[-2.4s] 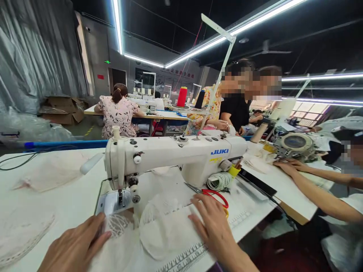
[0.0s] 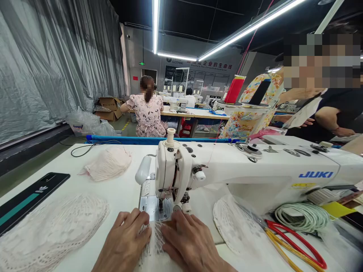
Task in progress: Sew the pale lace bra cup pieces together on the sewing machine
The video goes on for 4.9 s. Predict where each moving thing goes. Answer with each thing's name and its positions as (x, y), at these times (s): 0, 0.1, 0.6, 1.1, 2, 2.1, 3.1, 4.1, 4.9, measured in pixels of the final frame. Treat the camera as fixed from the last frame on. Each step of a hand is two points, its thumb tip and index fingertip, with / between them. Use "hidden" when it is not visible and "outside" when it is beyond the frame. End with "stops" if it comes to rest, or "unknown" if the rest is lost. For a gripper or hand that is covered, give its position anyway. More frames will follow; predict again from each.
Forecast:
pale lace bra cup piece: (154, 248) (153, 252) (161, 232) (164, 222) (164, 224) (165, 224) (163, 227) (162, 220) (156, 206)
left hand: (143, 226)/(151, 235) (143, 229)/(152, 234) (150, 209)/(159, 215) (163, 234)/(162, 240) (153, 233)/(165, 239) (156, 235)/(164, 246) (157, 250)/(169, 253) unknown
right hand: (164, 240)/(164, 234) (164, 241)/(162, 240) (174, 221)/(170, 218) (166, 271)/(172, 243) (171, 247)/(175, 244) (177, 242)/(175, 247) (181, 256)/(183, 269) outside/(172, 242) (163, 253)/(165, 206)

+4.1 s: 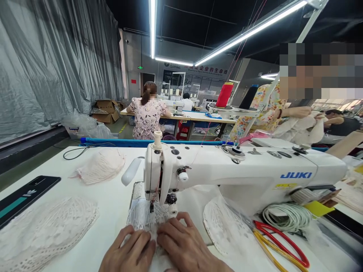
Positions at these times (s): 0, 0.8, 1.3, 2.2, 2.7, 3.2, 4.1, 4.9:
pale lace bra cup piece: (151, 221) (146, 207) (146, 206) (144, 210) (149, 204) outside hidden hidden
right hand: outside/(160, 244) (151, 254)/(155, 207) (153, 254)/(157, 221) (156, 243)/(164, 228) (160, 230)/(167, 213) outside/(155, 244) unknown

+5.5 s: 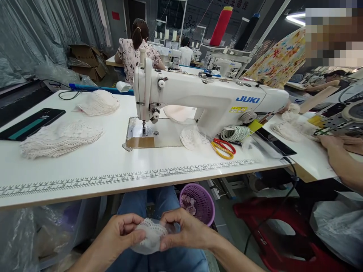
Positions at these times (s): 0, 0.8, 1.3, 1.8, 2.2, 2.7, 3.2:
pale lace bra cup piece: (150, 236) (153, 233) (153, 228) (154, 226) (149, 224) (146, 218) (144, 217)
left hand: (149, 229)/(151, 228) (151, 240)/(151, 230) (150, 221)/(148, 231) (153, 217)/(151, 227) (150, 212)/(147, 224) (148, 206)/(147, 216) (142, 202)/(142, 213)
right hand: (160, 258)/(163, 243) (158, 231)/(164, 234) (159, 228)/(166, 229) (160, 227)/(166, 228) (148, 219)/(155, 220) (147, 209)/(154, 212) (154, 221)/(158, 222)

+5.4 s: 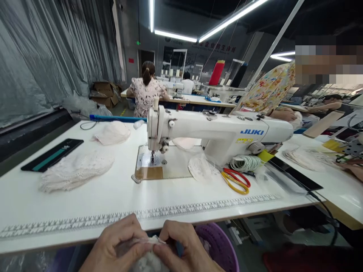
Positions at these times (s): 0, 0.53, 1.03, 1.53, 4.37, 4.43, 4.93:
pale lace bra cup piece: (149, 258) (147, 174) (146, 167) (148, 163) (146, 155) stops
right hand: (155, 242)/(162, 249) (165, 170)/(159, 172) (160, 168)/(157, 170) (156, 172)/(156, 168) (160, 172)/(157, 167) stops

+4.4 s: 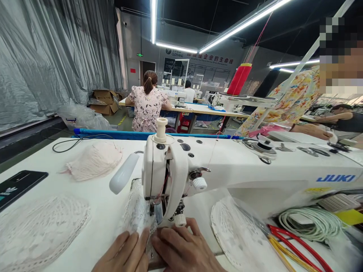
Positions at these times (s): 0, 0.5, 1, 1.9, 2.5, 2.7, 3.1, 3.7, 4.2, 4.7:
pale lace bra cup piece: (137, 215) (137, 214) (136, 210) (131, 220) hidden hidden hidden hidden hidden hidden
right hand: outside/(157, 239) outside/(156, 237) outside/(153, 233) (159, 268)/(154, 234) unknown

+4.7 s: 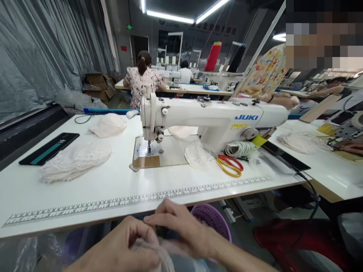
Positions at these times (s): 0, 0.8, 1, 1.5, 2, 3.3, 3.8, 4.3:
pale lace bra cup piece: (154, 257) (144, 172) (149, 172) (147, 164) (142, 158) (142, 145) (141, 149) (141, 155)
right hand: (161, 259)/(152, 248) (156, 160)/(153, 166) (154, 163)/(152, 167) (154, 161)/(153, 162) (151, 160)/(152, 154) (152, 159)/(154, 155) (151, 160)/(155, 155) (151, 164)/(152, 150)

